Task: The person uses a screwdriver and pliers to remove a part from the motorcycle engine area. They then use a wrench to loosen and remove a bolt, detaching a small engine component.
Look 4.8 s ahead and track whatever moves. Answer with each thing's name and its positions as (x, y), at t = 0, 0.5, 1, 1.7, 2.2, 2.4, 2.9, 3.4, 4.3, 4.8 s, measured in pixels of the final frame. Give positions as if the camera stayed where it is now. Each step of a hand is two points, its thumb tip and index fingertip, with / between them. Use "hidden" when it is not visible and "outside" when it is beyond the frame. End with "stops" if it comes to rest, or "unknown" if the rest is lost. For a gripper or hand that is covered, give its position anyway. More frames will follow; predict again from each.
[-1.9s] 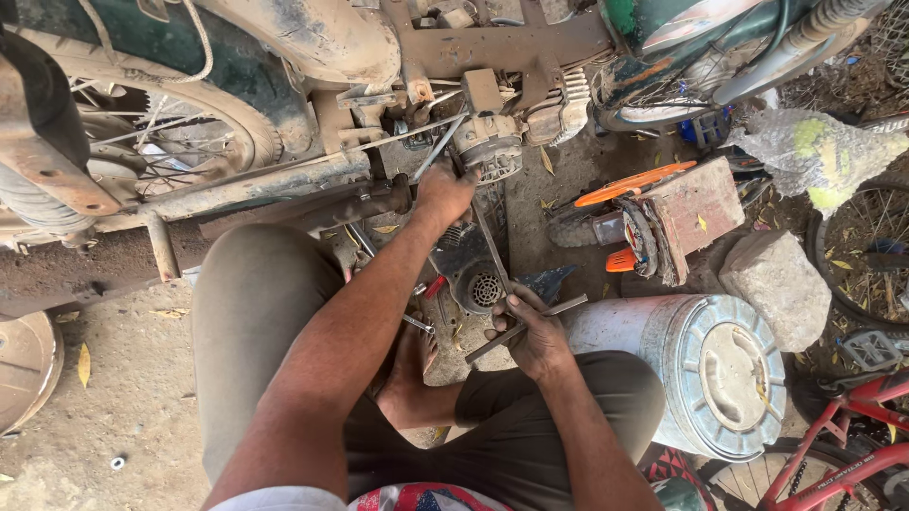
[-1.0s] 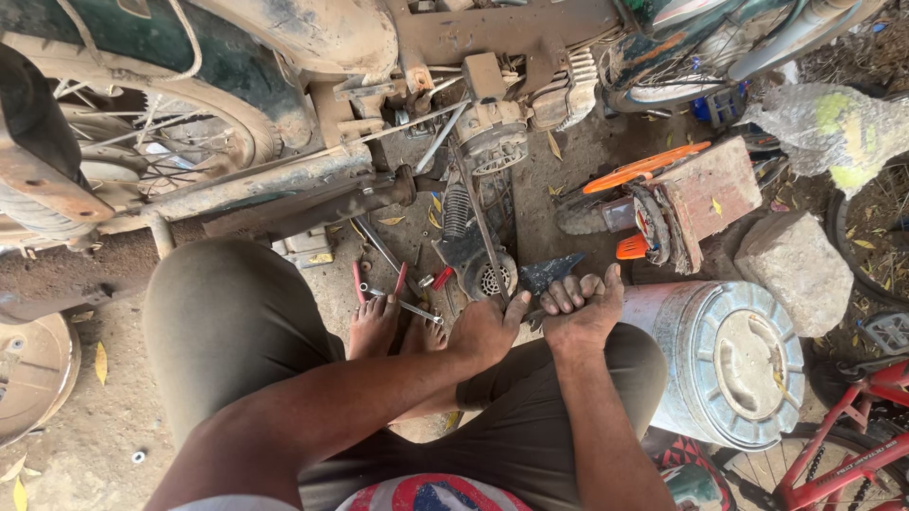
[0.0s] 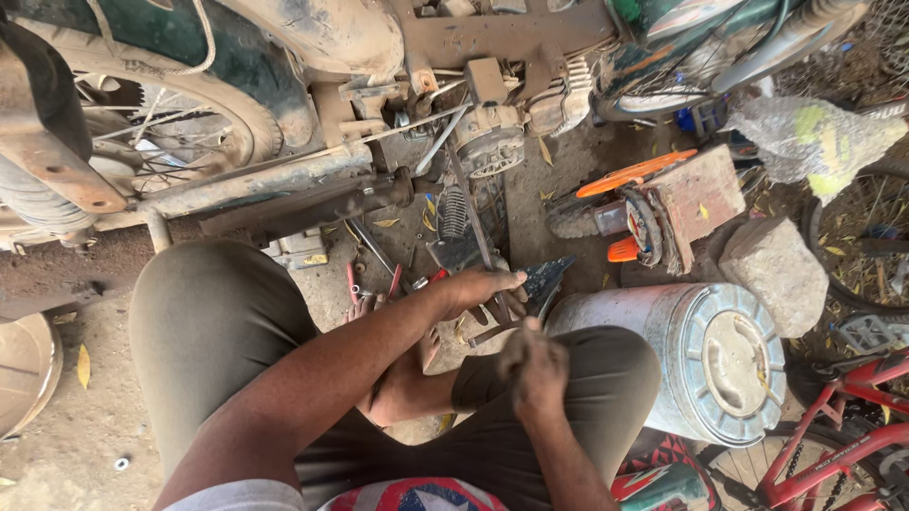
left hand: (523, 275)/(522, 299) (517, 247)/(511, 262) (516, 263)/(479, 282) (520, 262)/(513, 278) (508, 259)/(492, 276) (512, 254)/(505, 275) (508, 253)/(505, 272) (513, 247)/(512, 265) (503, 228)/(492, 225) (499, 220)/(488, 223)
right hand: (530, 310)/(522, 349) (493, 310)/(498, 292) (489, 298)/(480, 297) (562, 319)/(592, 299) (508, 310)/(507, 293) (532, 318)/(581, 286) (506, 325)/(524, 309) (551, 323)/(473, 337) (498, 341)/(494, 327) (529, 336)/(467, 357)

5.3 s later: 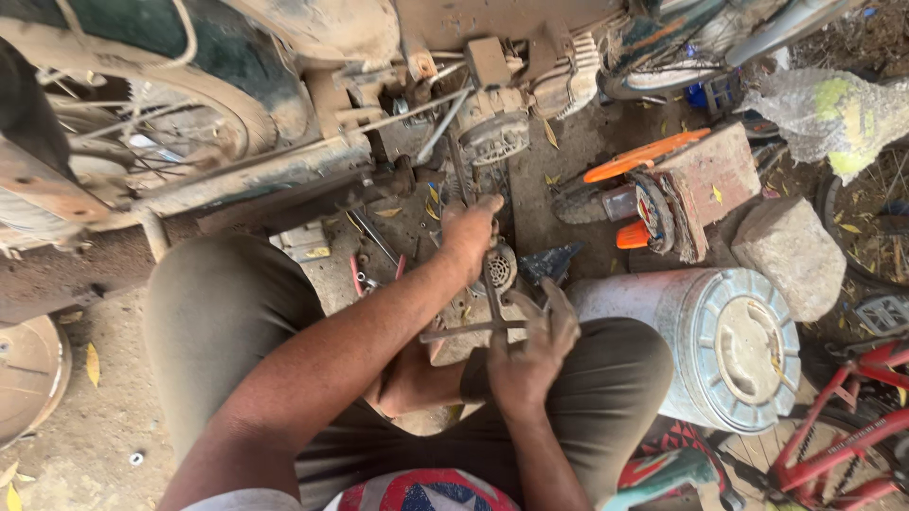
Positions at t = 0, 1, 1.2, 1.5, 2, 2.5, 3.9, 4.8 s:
long metal T-handle socket wrench: (476, 238) (503, 240) (499, 237) (489, 233) (493, 237) (485, 237) (483, 288) (481, 295)
left hand: (500, 202)/(489, 206) (515, 192)/(505, 194) (513, 193)/(502, 196) (507, 195)/(494, 197) (509, 195)/(497, 195) (504, 195)/(496, 200) (494, 231)/(488, 239) (453, 206)/(431, 186)
right hand: (501, 324)/(518, 301) (531, 345)/(539, 314) (537, 346)/(549, 305) (505, 353)/(506, 344) (539, 338)/(519, 315) (501, 350)/(514, 310) (491, 339)/(489, 321) (498, 340)/(481, 321)

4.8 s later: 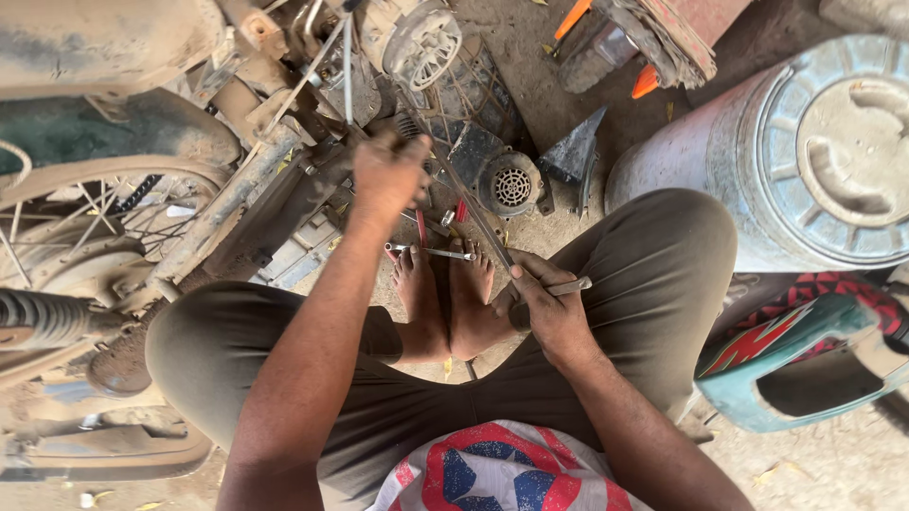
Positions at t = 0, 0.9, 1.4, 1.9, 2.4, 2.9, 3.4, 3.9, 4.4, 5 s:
long metal T-handle socket wrench: (483, 227) (458, 214) (457, 205) (456, 200) (453, 195) (454, 193) (453, 192) (452, 190) (452, 174) (453, 159)
left hand: (423, 144)/(398, 133) (356, 85)/(307, 98) (349, 82)/(343, 80) (324, 69)/(346, 71) (348, 70)/(353, 67) (332, 61)/(352, 63) (339, 60)/(354, 62) (336, 62)/(354, 65) (370, 68)/(376, 68) (362, 59)/(377, 71)
right hand: (515, 267)/(497, 251) (508, 269)/(490, 257) (510, 264)/(497, 251) (512, 262)/(499, 249) (511, 261)/(498, 250) (512, 260)/(498, 248) (516, 256)/(501, 245) (519, 257)/(501, 245) (525, 238)/(505, 228) (524, 216)/(502, 207)

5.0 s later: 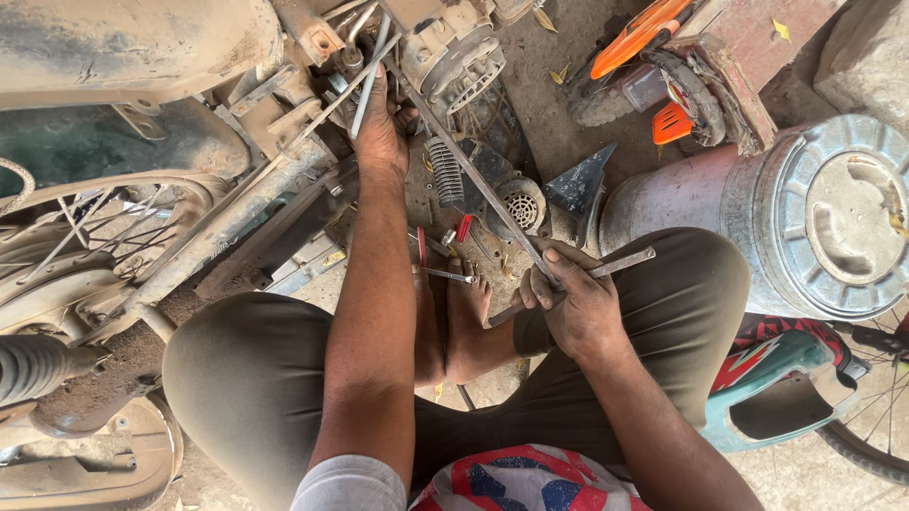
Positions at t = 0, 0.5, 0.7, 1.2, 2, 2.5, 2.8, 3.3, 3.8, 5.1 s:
long metal T-handle socket wrench: (483, 189) (485, 183) (485, 179) (487, 175) (495, 139) (492, 138) (491, 137) (493, 141) (493, 143) (471, 144)
left hand: (381, 68)/(392, 81) (380, 69)/(385, 78) (378, 72)/(378, 77) (365, 78)/(378, 73) (370, 68)/(377, 75) (370, 82)/(364, 82) (370, 75)/(361, 76) (373, 80)/(366, 79) (425, 124)/(407, 113) (324, 85)/(306, 111)
right hand: (555, 254)/(528, 241) (562, 243)/(522, 238) (557, 243)/(532, 234) (543, 253)/(539, 228) (552, 166)/(535, 169) (541, 188)/(531, 160) (536, 177)/(527, 161) (539, 186)/(528, 163) (526, 175)/(519, 159) (513, 172)/(498, 165)

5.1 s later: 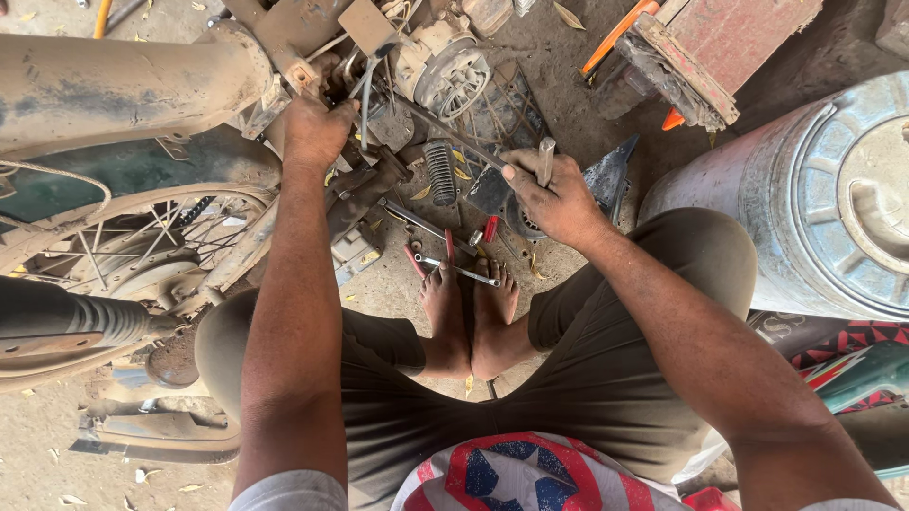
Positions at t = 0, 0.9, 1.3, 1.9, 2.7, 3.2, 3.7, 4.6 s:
long metal T-handle socket wrench: (466, 146) (462, 130) (463, 131) (471, 155) (479, 251) (485, 238) (440, 322) (440, 322)
left hand: (354, 108)/(338, 131) (360, 97)/(326, 61) (361, 102)/(331, 54) (387, 136)/(373, 119) (389, 114)/(362, 110) (425, 155)/(402, 151) (359, 123)/(360, 93) (375, 160)/(360, 128)
right hand: (505, 169)/(497, 164) (492, 176)/(494, 155) (495, 157)/(496, 153) (535, 129)/(544, 159) (513, 200)/(532, 210) (532, 192)/(554, 173) (511, 178)/(518, 170) (373, 65)/(356, 72)

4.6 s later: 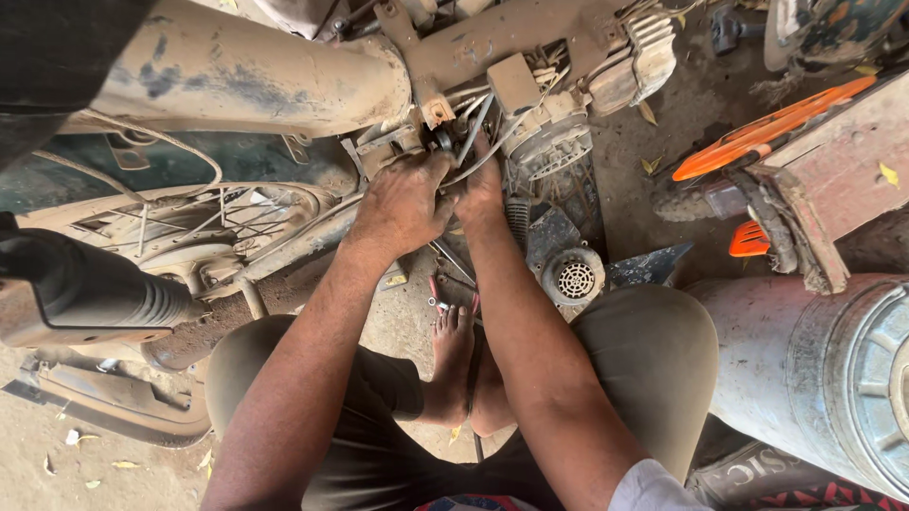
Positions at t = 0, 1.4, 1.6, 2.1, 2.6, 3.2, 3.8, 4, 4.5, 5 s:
left hand: (452, 199)/(447, 165) (473, 128)/(471, 127) (475, 127)/(472, 121) (477, 125)/(473, 120) (471, 131)/(462, 131) (461, 120)/(445, 124) (459, 132)/(448, 136) (450, 130)/(439, 96) (450, 132)/(436, 95) (438, 139)/(435, 105)
right hand: (478, 110)/(457, 110) (481, 102)/(454, 97) (480, 105)/(460, 105) (475, 105)/(453, 100) (470, 106)/(438, 102) (470, 98)/(460, 93) (471, 101)/(459, 99) (471, 101)/(461, 98) (470, 102)/(469, 105) (468, 110)/(463, 112)

